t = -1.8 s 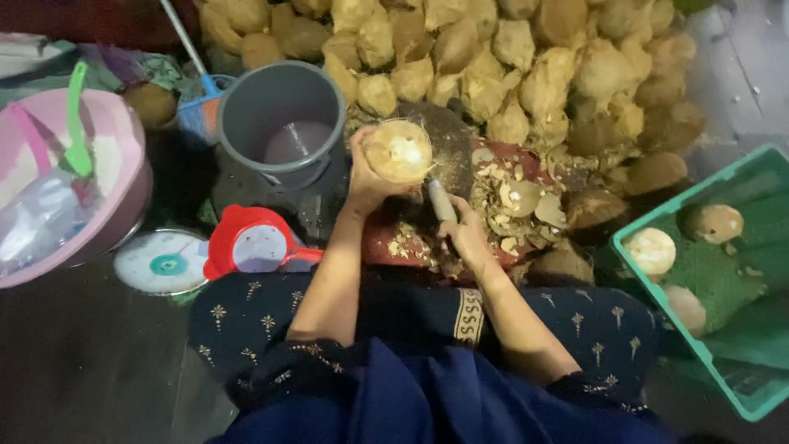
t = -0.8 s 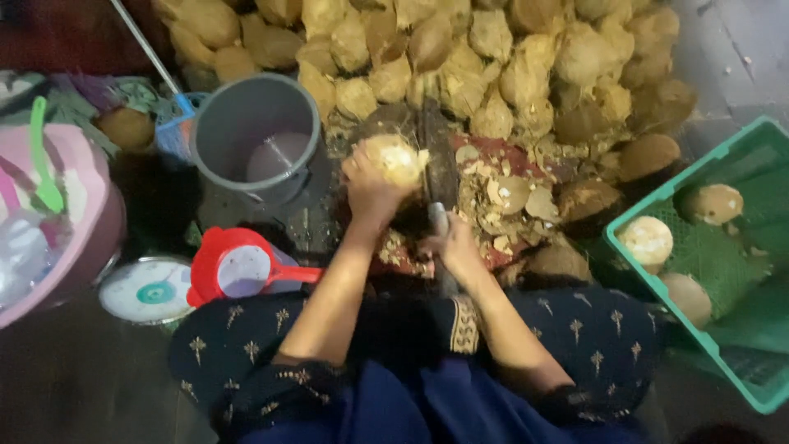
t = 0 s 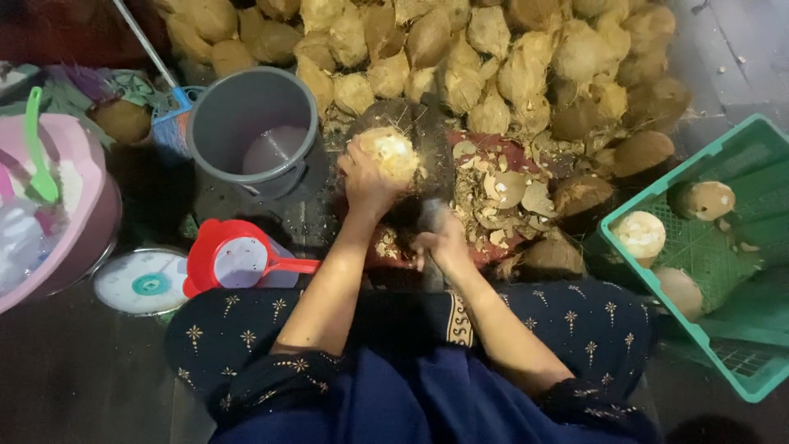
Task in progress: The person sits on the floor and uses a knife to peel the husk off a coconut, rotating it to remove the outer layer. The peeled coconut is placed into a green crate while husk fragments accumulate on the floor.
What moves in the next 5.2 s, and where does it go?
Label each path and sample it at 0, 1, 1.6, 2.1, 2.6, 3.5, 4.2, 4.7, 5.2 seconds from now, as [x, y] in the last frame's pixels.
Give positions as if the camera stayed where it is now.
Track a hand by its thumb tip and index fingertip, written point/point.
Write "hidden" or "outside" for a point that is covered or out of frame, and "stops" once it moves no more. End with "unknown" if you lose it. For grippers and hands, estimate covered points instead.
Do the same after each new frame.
partly husked coconut: [383, 159] [396, 168] [393, 170] [392, 166] stops
curved machete with grey handle: [432, 185] [439, 193] [434, 153] [421, 141] [421, 149] [414, 164] [439, 166] [418, 153] [412, 168]
left hand: [412, 182]/[356, 140] [403, 201]/[401, 132] [397, 195]/[389, 131] [394, 190]/[387, 130] [395, 192]/[385, 130] [393, 187]/[382, 126] [415, 189]/[377, 121] [406, 194]/[384, 127] [396, 172]/[381, 134]
right hand: [415, 242]/[417, 229] [431, 256]/[437, 246] [421, 246]/[427, 240] [414, 246]/[420, 234] [404, 246]/[415, 234] [410, 245]/[412, 224] [427, 232]/[431, 226] [415, 246]/[416, 225] [405, 245]/[408, 227]

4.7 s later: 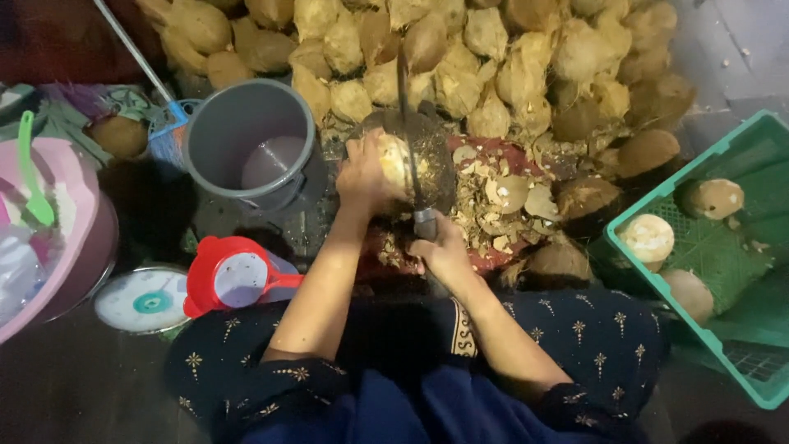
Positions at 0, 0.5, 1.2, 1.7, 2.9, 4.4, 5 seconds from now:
curved machete with grey handle: [412, 158] [406, 173] [410, 148] [399, 168] [410, 181] [424, 182] [415, 194]
left hand: [402, 198]/[378, 132] [391, 177]/[374, 139] [411, 203]/[373, 138] [409, 201]/[370, 140] [400, 199]/[362, 137] [402, 202]/[385, 139] [400, 202]/[383, 144]
right hand: [412, 252]/[412, 231] [401, 251]/[404, 233] [408, 251]/[416, 233] [408, 260]/[406, 238] [403, 234]/[405, 237] [409, 240]/[413, 238] [405, 245]/[407, 232]

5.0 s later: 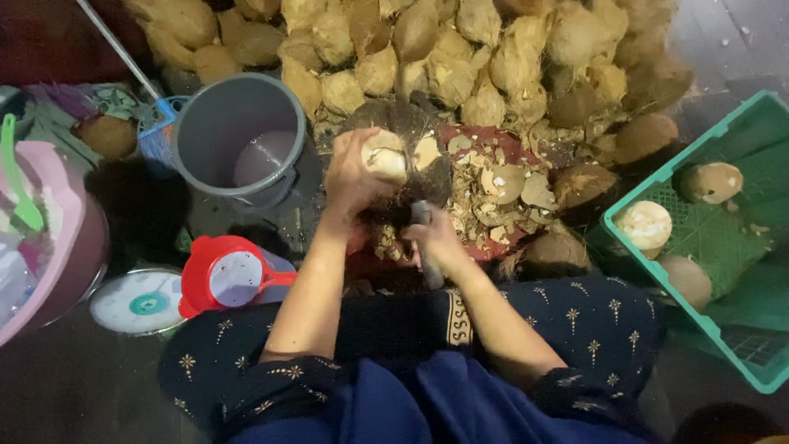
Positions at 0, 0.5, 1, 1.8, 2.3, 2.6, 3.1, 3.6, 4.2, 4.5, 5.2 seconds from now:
curved machete with grey handle: [413, 179] [409, 174] [468, 137] [411, 153] [407, 170] [439, 163] [459, 133] [412, 157] [429, 141] [414, 161] [453, 150]
right hand: [404, 231]/[406, 219] [404, 227]/[408, 226] [423, 224]/[441, 214] [407, 231]/[414, 228] [400, 232]/[404, 223] [405, 230]/[422, 221] [415, 231]/[428, 223] [407, 238]/[408, 218] [409, 236]/[423, 231] [408, 223]/[412, 220] [418, 213]/[434, 204]

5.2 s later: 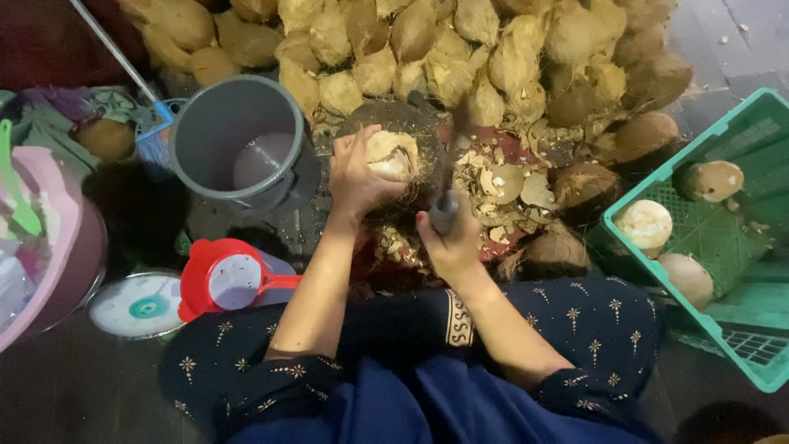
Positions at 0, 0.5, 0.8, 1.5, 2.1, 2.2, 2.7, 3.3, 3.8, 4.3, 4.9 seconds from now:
curved machete with grey handle: [450, 154] [436, 165] [420, 175] [423, 176] [418, 144] [436, 165] [433, 162] [426, 172] [429, 177] [439, 172] [404, 185]
right hand: [415, 217]/[431, 208] [409, 218]/[418, 214] [391, 235]/[402, 219] [412, 221]/[415, 227] [408, 234]/[418, 208] [415, 221]/[434, 210] [415, 235]/[430, 218] [402, 237]/[417, 215] [414, 233]/[419, 222] [406, 239]/[424, 230] [396, 238]/[399, 227]

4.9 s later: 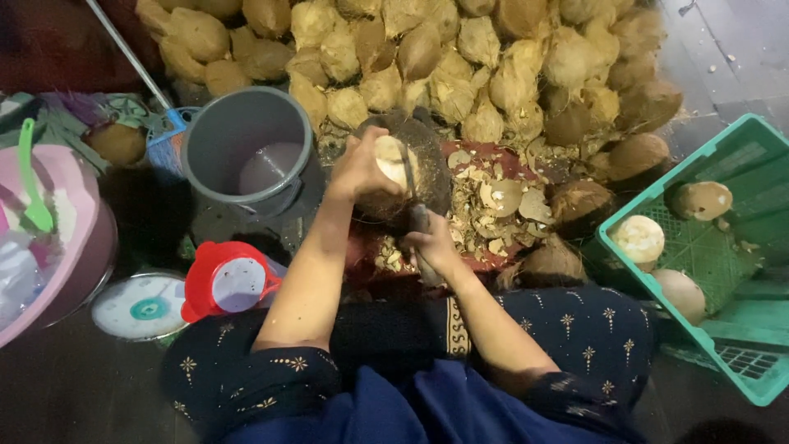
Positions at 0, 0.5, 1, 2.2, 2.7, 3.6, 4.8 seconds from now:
curved machete with grey handle: [411, 187] [420, 190] [419, 188] [428, 186] [415, 186] [428, 159] [421, 146]
right hand: [401, 238]/[404, 228] [404, 235]/[412, 225] [396, 240]/[405, 232] [414, 240]/[420, 231] [410, 246]/[414, 237] [415, 248]/[421, 234] [414, 246]/[424, 229]

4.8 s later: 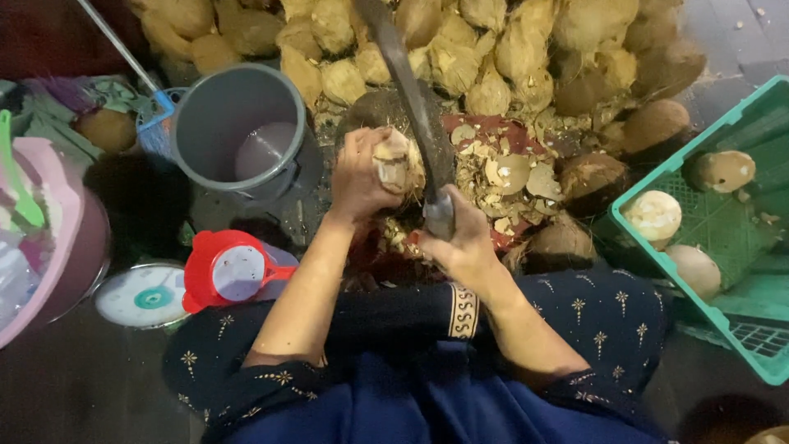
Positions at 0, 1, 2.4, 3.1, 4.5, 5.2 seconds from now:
curved machete with grey handle: [420, 130] [437, 181] [430, 158] [432, 142] [439, 157] [423, 158]
left hand: [401, 197]/[387, 131] [411, 195]/[398, 129] [426, 189]/[393, 120] [417, 190]/[388, 123] [409, 186]/[389, 123] [408, 185]/[392, 126]
right hand: [416, 237]/[426, 219] [421, 228]/[426, 213] [419, 223]/[425, 216] [426, 226]/[429, 215] [413, 213]/[426, 205] [421, 219]/[426, 218]

